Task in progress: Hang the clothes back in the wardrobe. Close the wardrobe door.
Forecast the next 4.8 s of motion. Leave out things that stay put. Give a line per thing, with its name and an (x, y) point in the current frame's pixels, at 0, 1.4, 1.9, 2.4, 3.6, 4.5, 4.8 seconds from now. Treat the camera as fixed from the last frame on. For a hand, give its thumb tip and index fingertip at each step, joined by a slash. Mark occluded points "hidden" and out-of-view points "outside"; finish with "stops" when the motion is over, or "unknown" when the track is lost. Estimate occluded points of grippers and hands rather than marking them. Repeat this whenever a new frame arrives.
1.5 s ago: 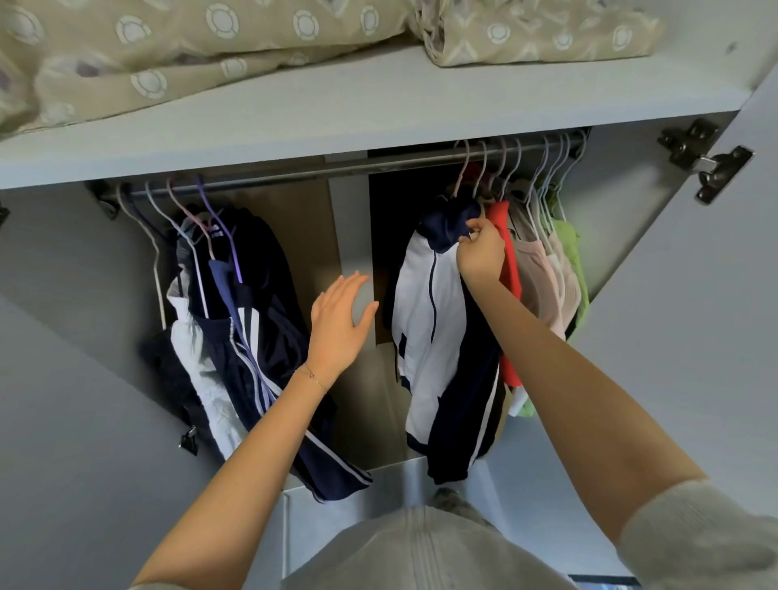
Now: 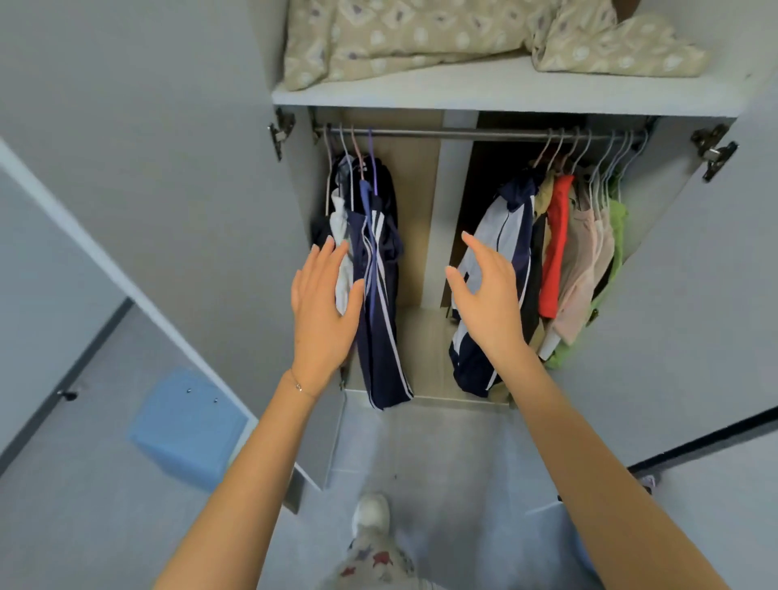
left wardrobe door, glossy white: (170, 195) (222, 143) (372, 93) (393, 69) (671, 193) stops
right wardrobe door, white with black handle: (681, 316) (681, 316) (681, 316) (681, 316) (681, 316) (777, 215) (683, 176)
left hand: (357, 280)/(344, 244) (315, 234)/(296, 172) (485, 172)/(465, 104) (487, 144)/(468, 92) (712, 282)/(710, 225) (682, 280)/(679, 223) (584, 241)/(571, 191)
right hand: (452, 266)/(465, 233) (406, 257)/(438, 200) (562, 201)/(584, 157) (547, 165)/(566, 128) outside outside (684, 254)/(745, 196)

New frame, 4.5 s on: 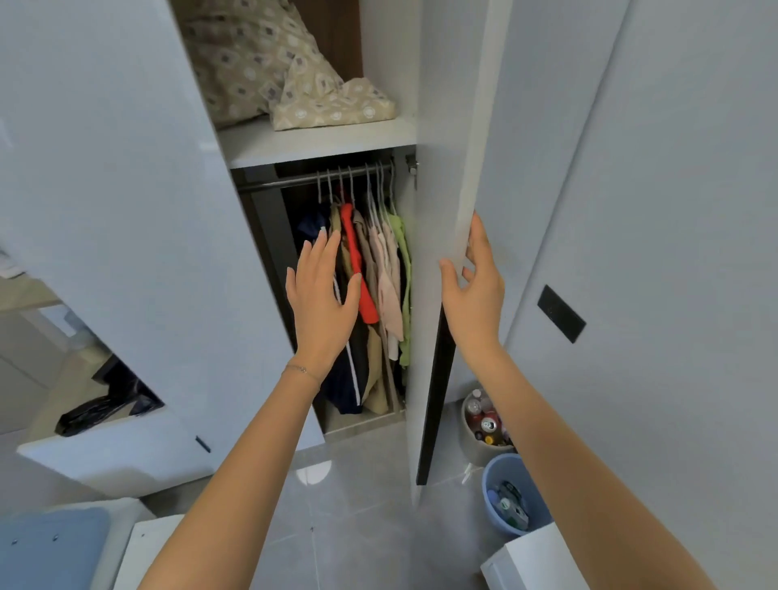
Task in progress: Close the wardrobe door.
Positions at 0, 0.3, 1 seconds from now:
right wardrobe door, white with black handle: (450, 207) (390, 193) (369, 184)
left hand: (350, 272)/(331, 232) (287, 261)/(261, 225) (222, 211)/(191, 172)
right hand: (438, 261)/(468, 214) (341, 253)/(354, 206) (246, 201)/(247, 163)

